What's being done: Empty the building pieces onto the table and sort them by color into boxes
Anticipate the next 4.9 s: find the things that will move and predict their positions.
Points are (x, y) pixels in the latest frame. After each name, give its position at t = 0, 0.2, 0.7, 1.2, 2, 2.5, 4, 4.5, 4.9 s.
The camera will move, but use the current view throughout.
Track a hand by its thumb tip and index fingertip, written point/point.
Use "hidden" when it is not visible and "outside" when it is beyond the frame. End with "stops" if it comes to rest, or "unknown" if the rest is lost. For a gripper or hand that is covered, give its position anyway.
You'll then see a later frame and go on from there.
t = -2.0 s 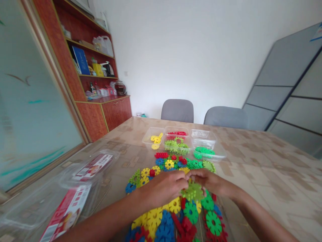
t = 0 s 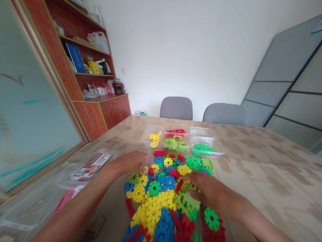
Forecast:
bunch of light green pieces: (188, 199) (188, 199) (181, 202) (181, 198) (184, 193) (193, 159) (167, 143) (171, 144) (171, 143)
left hand: (145, 173)/(144, 167) (143, 173)/(144, 167) (141, 176)/(141, 165) (131, 194)/(138, 175) (131, 192)/(138, 177) unknown
right hand: (189, 193)/(181, 184) (191, 209)/(181, 183) (183, 216)/(173, 189) (180, 210)/(174, 190) (193, 204)/(175, 182) (194, 167)/(184, 150) (172, 145)/(173, 150) (174, 142)/(177, 146) (177, 144)/(176, 149)

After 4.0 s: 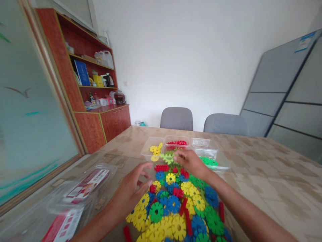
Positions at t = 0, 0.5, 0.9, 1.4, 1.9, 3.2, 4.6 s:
bunch of light green pieces: (169, 157) (173, 157) (173, 157) (177, 157) stops
bunch of yellow snowflake discs: (163, 228) (163, 228) (163, 228) (163, 228) (163, 228) (157, 241) (163, 226)
left hand: (150, 182)/(152, 169) (150, 185)/(156, 172) (148, 184)/(156, 175) (155, 202)/(161, 196) outside/(159, 221) outside/(148, 239) (153, 224)/(154, 216)
right hand: (174, 159)/(175, 165) (176, 155)/(179, 159) (179, 158)/(179, 163) (213, 194)/(208, 194) (195, 218)/(185, 222) outside/(166, 224) (173, 227)/(174, 224)

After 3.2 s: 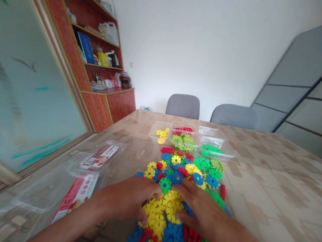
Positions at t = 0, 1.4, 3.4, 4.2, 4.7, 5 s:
bunch of yellow snowflake discs: (164, 206) (170, 196) (161, 134) stops
left hand: (143, 218)/(156, 204) (161, 193)/(162, 187) unknown
right hand: (180, 216)/(171, 195) (178, 198)/(179, 195) (185, 229)/(180, 224) (180, 223)/(174, 213) (190, 220)/(186, 216) (190, 210)/(181, 207)

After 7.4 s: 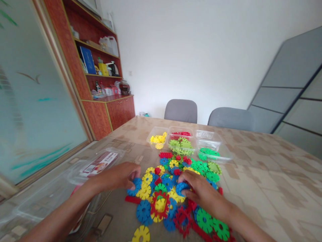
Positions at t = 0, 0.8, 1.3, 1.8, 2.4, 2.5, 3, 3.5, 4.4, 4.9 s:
bunch of blue snowflake discs: (182, 188) (181, 188) (181, 188) (182, 185) (173, 199) (175, 194) (207, 136) (203, 140) stops
left hand: (131, 188)/(134, 181) (137, 218)/(144, 206) (144, 199)/(146, 193) (157, 185)/(158, 182) (169, 201)/(165, 192) (168, 196)/(166, 189) (166, 188)/(165, 188) (164, 189)/(165, 190) unknown
right hand: (185, 192)/(180, 187) (182, 198)/(177, 179) (184, 189)/(182, 184) (185, 187)/(185, 184) (177, 202)/(179, 195) (179, 197)/(181, 189) (206, 132)/(208, 134) (209, 135)/(208, 135) (197, 137)/(197, 135) (203, 135)/(204, 135)

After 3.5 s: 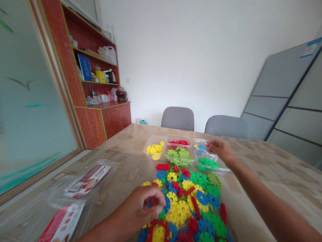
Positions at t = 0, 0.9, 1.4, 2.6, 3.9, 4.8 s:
pile of mixed-color building pieces: (181, 204) (181, 204) (181, 204) (174, 212) (178, 211) (182, 211)
bunch of yellow snowflake discs: hidden hidden hidden (179, 215) (168, 232) outside
right hand: (207, 144)/(206, 144) (195, 145)/(195, 144) (201, 144)/(202, 144) outside/(194, 207) (186, 224)/(191, 218) outside

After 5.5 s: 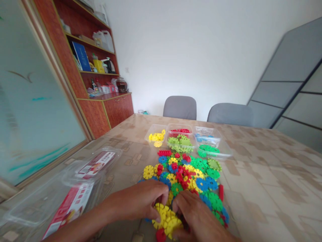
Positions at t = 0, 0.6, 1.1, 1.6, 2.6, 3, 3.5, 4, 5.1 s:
bunch of yellow snowflake discs: (167, 220) (173, 196) (176, 200) (175, 199) (158, 137) stops
left hand: (159, 220)/(163, 207) (171, 192)/(167, 193) (177, 200)/(172, 198) (177, 195)/(171, 194) (157, 129)/(156, 126) (134, 186)/(143, 165) (152, 207)/(161, 184) outside/(187, 210) (180, 241)/(176, 237)
right hand: (179, 234)/(177, 219) (180, 196)/(185, 197) (177, 192)/(181, 198) (180, 186)/(180, 195) (187, 178)/(185, 184) (216, 167)/(210, 167) (209, 181)/(200, 182) (216, 213)/(199, 191) (212, 183)/(211, 187)

